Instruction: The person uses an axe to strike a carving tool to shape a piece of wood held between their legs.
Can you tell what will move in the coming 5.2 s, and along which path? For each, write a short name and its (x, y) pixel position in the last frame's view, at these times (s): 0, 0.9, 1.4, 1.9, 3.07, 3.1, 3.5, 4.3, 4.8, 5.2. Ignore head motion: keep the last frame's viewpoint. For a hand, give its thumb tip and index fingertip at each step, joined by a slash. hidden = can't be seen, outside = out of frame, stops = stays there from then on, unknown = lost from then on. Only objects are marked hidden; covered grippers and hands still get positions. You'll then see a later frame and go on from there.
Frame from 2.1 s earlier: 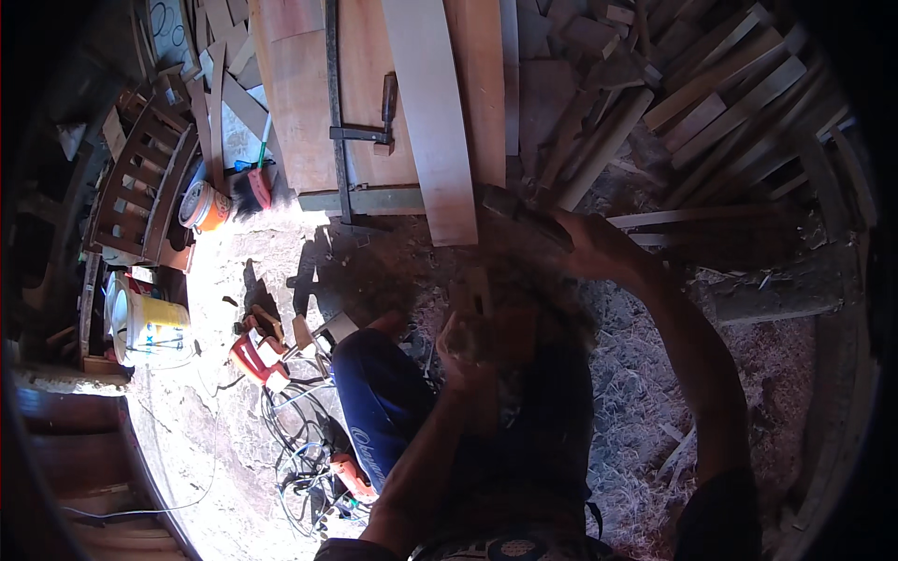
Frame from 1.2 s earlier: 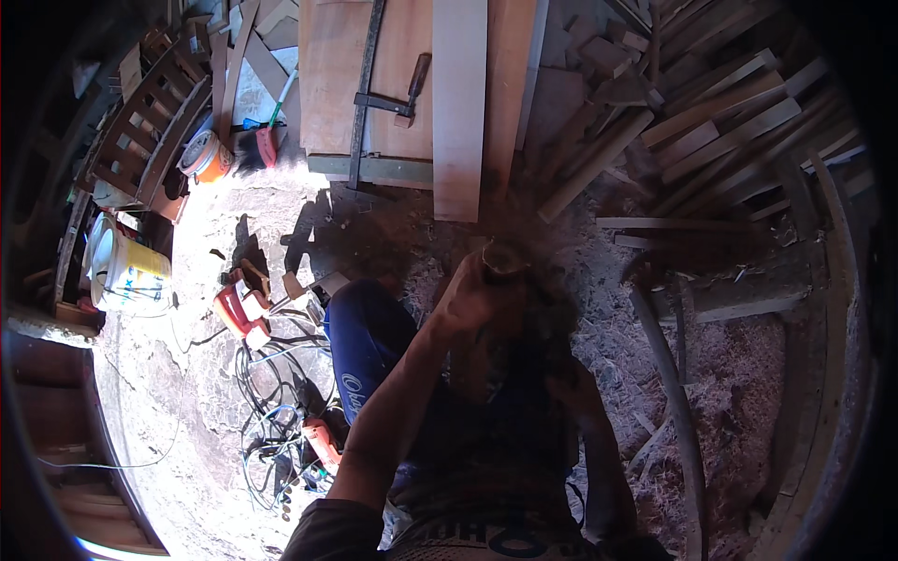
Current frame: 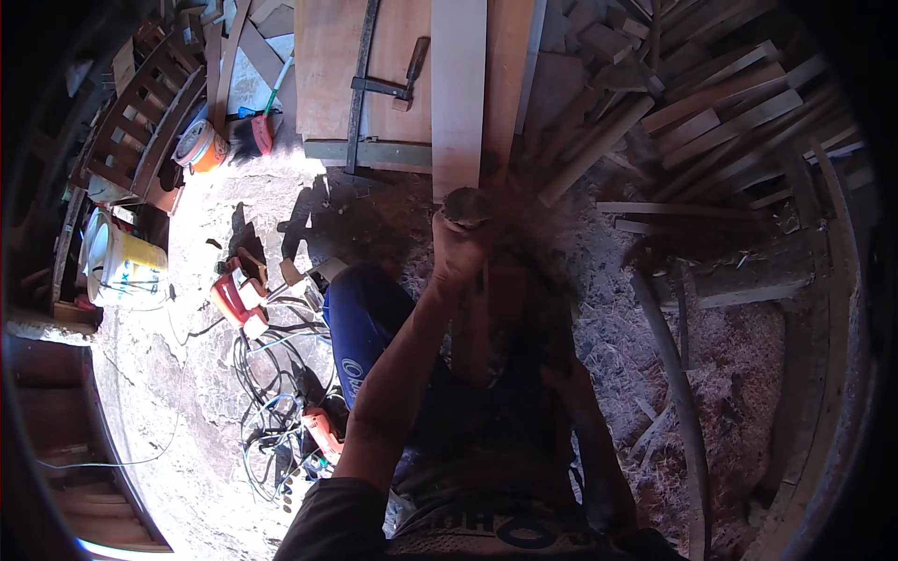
axe with wooden handle: (558, 341) (564, 329) (569, 318) (516, 254) (464, 360) (460, 362) (474, 382) (601, 369) (578, 345) (578, 341)
chisel with frayed, mushroomed handle: (467, 217) (464, 224) (478, 220) (480, 260) (446, 365) (442, 363) (456, 357) (470, 152) (467, 216) (470, 184)
left hand: (506, 212)/(496, 210) (495, 214)/(490, 215) (503, 214)/(502, 209) (512, 245)/(511, 229) (492, 339)/(499, 319) (490, 344)/(498, 325) (481, 364)/(495, 349) (499, 188)/(496, 177) (498, 208)/(488, 217) (500, 178)/(489, 187)
right hand: (541, 371)/(549, 355) (547, 363)/(555, 341) (545, 348)/(558, 319) (537, 286)/(531, 230) (461, 370)/(471, 341) (461, 374)/(472, 346) (465, 394)/(481, 371) (550, 385)/(574, 368) (542, 376)/(559, 360) (543, 371)/(559, 355)

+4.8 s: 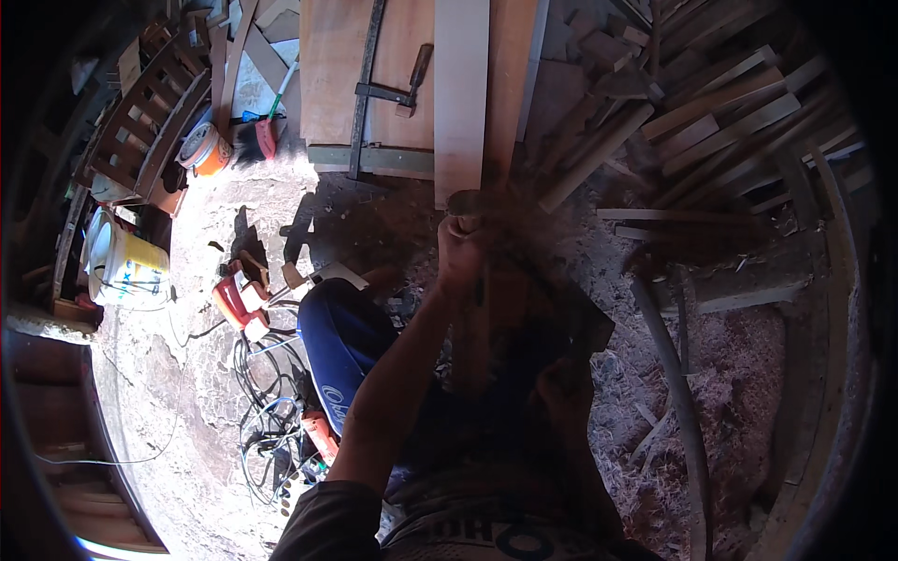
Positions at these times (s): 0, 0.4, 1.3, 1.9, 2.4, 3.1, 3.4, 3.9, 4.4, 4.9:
axe with wooden handle: (578, 348) (578, 345) (672, 106) (566, 293) (567, 310) (576, 335) (588, 342) (574, 335) (593, 273) (505, 183)
chisel with frayed, mushroomed handle: (467, 220) (470, 188) (475, 243) (493, 290) (496, 353) (489, 369) (422, 175) (471, 164) (437, 168) (486, 206)
left hand: (498, 212)/(489, 221) (500, 182)/(489, 191) (508, 248)/(504, 233) (505, 265)/(499, 257) (517, 357)/(513, 349) (502, 375)/(502, 361) (462, 159)/(450, 161) (505, 159)/(499, 164) (470, 163)/(465, 164) (510, 196)/(505, 182)
right hand: (542, 379)/(559, 363) (543, 374)/(559, 359) (585, 189)/(621, 114) (542, 320)/(567, 284) (544, 333)/(569, 298) (548, 364)/(568, 337) (559, 372)/(576, 355) (551, 363)/(564, 346) (566, 306)/(582, 282) (541, 211)/(538, 185)

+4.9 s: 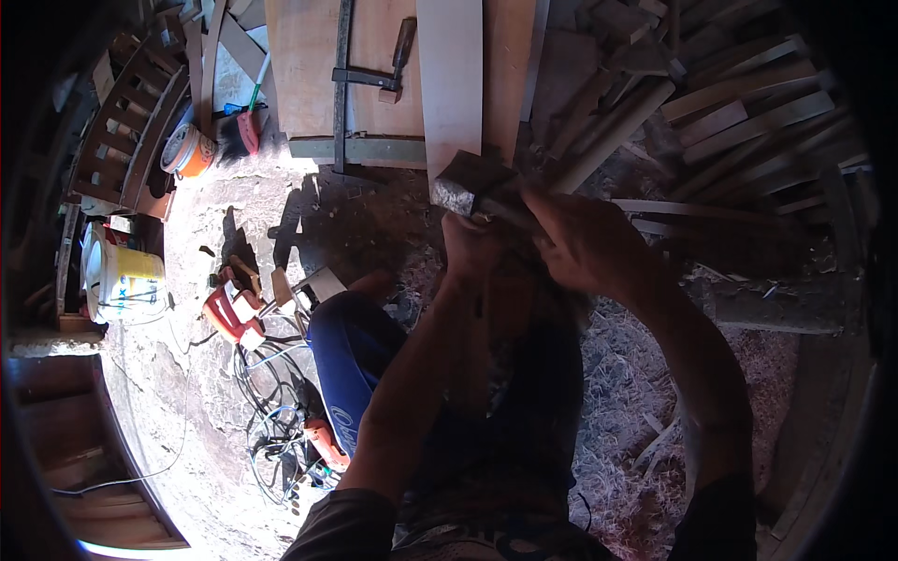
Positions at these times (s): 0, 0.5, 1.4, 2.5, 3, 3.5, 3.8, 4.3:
axe with wooden handle: (498, 199) (516, 100) (626, 272) (598, 342) (592, 353) (588, 369) (604, 348) (602, 351)
chisel with frayed, mushroomed handle: (476, 224) (477, 182) (470, 210) (477, 292) (558, 320) (608, 288) stops
chisel with smooth round wooden handle: hidden hidden hidden hidden (602, 292) (601, 311) (409, 169) (419, 220)
left hand: (507, 203)/(500, 185) (502, 175)/(486, 179) (506, 200)/(495, 195) (473, 318)/(484, 276) (560, 342)/(570, 311) (598, 332)/(620, 294) (459, 177)/(415, 143) (456, 227)/(429, 185)
right hand: (543, 233)/(540, 201) (534, 152)/(533, 127) (615, 311)/(625, 279) (596, 279)/(593, 249) (564, 305)/(566, 294) (602, 329)/(614, 303) (591, 365)/(606, 352) (591, 359)/(599, 343)

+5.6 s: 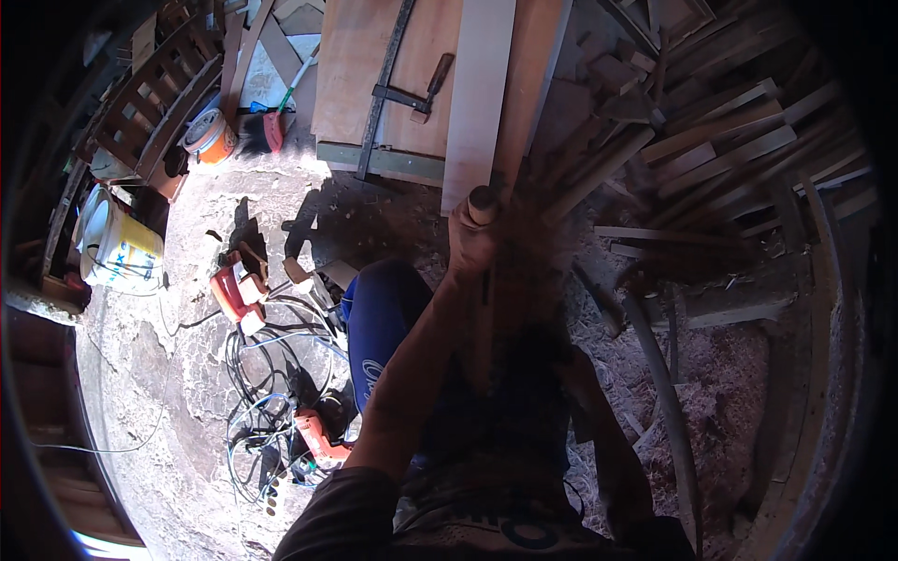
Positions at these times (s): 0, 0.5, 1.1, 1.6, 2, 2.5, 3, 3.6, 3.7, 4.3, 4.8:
axe with wooden handle: (564, 362) (616, 217) (541, 257) (564, 269) (533, 223) (585, 277) (599, 218) (566, 271) (565, 274) (520, 245) (593, 287)
chisel with smooth round wooden handle: (480, 213) (483, 216) (511, 274) (485, 228) (491, 261) (479, 238) (500, 256) (477, 241) (485, 248) (471, 288) (503, 202)
left hand: (515, 209)/(507, 215) (514, 214)/(508, 212) (536, 258)/(534, 247) (516, 229)/(514, 223) (527, 246)/(523, 239) (514, 236)/(512, 231) (532, 256)/(525, 247) (507, 245)/(509, 233) (512, 249)/(515, 239) (481, 279)/(487, 263) (528, 220)/(521, 193)
right hand: (556, 367)/(561, 350) (597, 261)/(627, 191) (554, 300)/(557, 249) (569, 310)/(575, 259) (572, 287)/(572, 236) (582, 312)/(587, 265) (579, 289)/(587, 228) (575, 313)/(581, 260) (572, 318)/(578, 266) (552, 308)/(545, 256) (578, 328)/(595, 287)

